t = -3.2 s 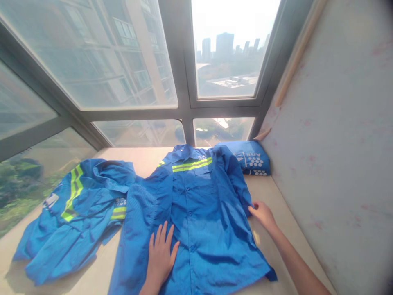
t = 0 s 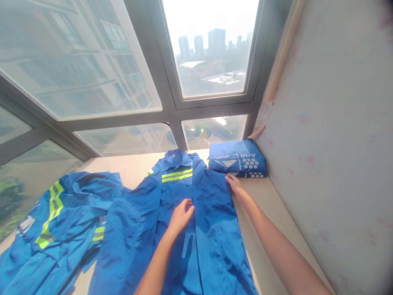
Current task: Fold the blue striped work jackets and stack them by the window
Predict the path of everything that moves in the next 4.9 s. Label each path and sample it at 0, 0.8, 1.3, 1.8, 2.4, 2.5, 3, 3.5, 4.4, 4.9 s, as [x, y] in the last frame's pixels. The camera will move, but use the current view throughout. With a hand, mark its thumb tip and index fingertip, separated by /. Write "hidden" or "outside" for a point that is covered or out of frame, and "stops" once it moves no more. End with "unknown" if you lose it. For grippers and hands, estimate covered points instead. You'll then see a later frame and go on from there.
blue work jacket with yellow stripes: [178, 225] [182, 215] [177, 219] [177, 235] [178, 238] [178, 239] [178, 240] [177, 241] [181, 243] [181, 243]
left hand: [195, 208]/[193, 203] [192, 156]/[192, 156] [200, 187]/[199, 182] outside outside outside outside outside/[227, 293] outside/[112, 280] [103, 229]/[103, 221]
right hand: [225, 177]/[224, 177] [229, 178]/[226, 178] [226, 180]/[227, 175] [230, 183]/[230, 180] [257, 280]/[253, 270] [255, 285]/[252, 273] outside/[254, 282] [246, 280]/[234, 266] [222, 289]/[214, 265] [222, 289]/[213, 268]

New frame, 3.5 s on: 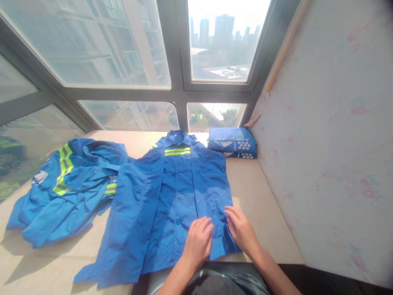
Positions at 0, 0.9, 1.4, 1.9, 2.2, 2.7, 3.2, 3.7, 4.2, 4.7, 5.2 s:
crumpled blue work jacket with yellow stripes: [74, 187] [74, 187] [70, 189] [56, 189] [60, 185] stops
left hand: [209, 235]/[215, 228] [128, 232]/[122, 223] [112, 187]/[111, 181] [85, 194]/[88, 189] [116, 207]/[117, 198] [148, 229]/[146, 216] [148, 175]/[141, 169] [145, 174]/[140, 169] [221, 249]/[220, 240] [220, 251]/[222, 251] [224, 259]/[230, 250]
right hand: [230, 220]/[222, 213] [211, 230]/[206, 215] [211, 230]/[205, 215] [209, 228]/[203, 213] [209, 225]/[204, 212] [208, 223]/[203, 209] [209, 224]/[203, 210] [239, 216]/[231, 224] [234, 230]/[234, 222] [238, 246]/[240, 251] [241, 249]/[237, 242]

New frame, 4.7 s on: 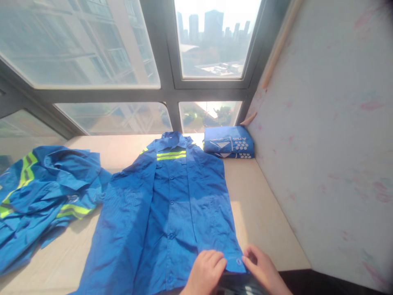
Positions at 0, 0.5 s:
left hand: [223, 266]/[226, 265] [228, 275]/[234, 264]
right hand: [242, 256]/[245, 262] [245, 260]/[240, 251]

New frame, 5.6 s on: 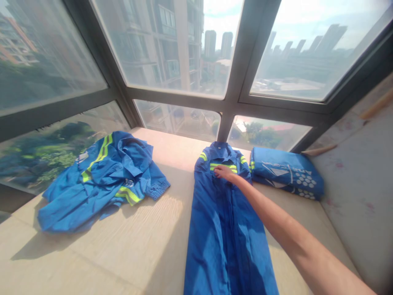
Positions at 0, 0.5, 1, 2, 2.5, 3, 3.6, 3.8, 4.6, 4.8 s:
blue work jacket with yellow stripes: [225, 220] [227, 223] [227, 219] [221, 210] [219, 209] [219, 201] [219, 200] [219, 201] [220, 214] [220, 219]
right hand: [214, 172]/[212, 172] [214, 173]/[211, 168] [204, 181]/[202, 173] [201, 170]/[202, 162] [236, 165]/[232, 162] [229, 155]/[231, 156] [237, 162]/[232, 157] [229, 167]/[227, 160] [224, 183]/[223, 179] [221, 185]/[221, 182]

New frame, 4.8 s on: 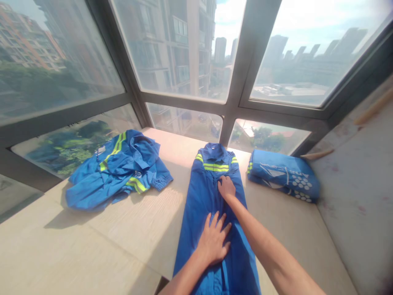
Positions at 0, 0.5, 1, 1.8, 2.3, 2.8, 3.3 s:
blue work jacket with yellow stripes: [216, 211] [218, 222] stops
left hand: [234, 244]/[232, 223] [224, 236]/[226, 223] outside outside outside/[209, 291] outside/[207, 286] outside
right hand: [220, 182]/[220, 179] [235, 224]/[231, 213] outside/[235, 291] outside outside outside outside

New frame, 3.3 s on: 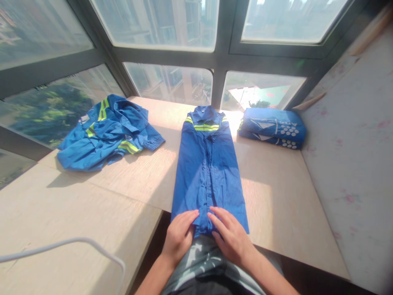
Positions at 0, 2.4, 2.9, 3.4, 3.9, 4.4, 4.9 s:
blue work jacket with yellow stripes: [208, 168] [211, 168] [213, 171] [214, 172] [213, 173] [214, 176] [216, 183]
left hand: [190, 224]/[200, 215] [180, 166]/[188, 169] [190, 167]/[186, 165] unknown
right hand: [219, 231]/[208, 216] [209, 153]/[209, 153] [242, 162]/[240, 164] [235, 159]/[232, 154] [235, 163]/[227, 158] [232, 175]/[225, 167] [247, 181]/[233, 177]

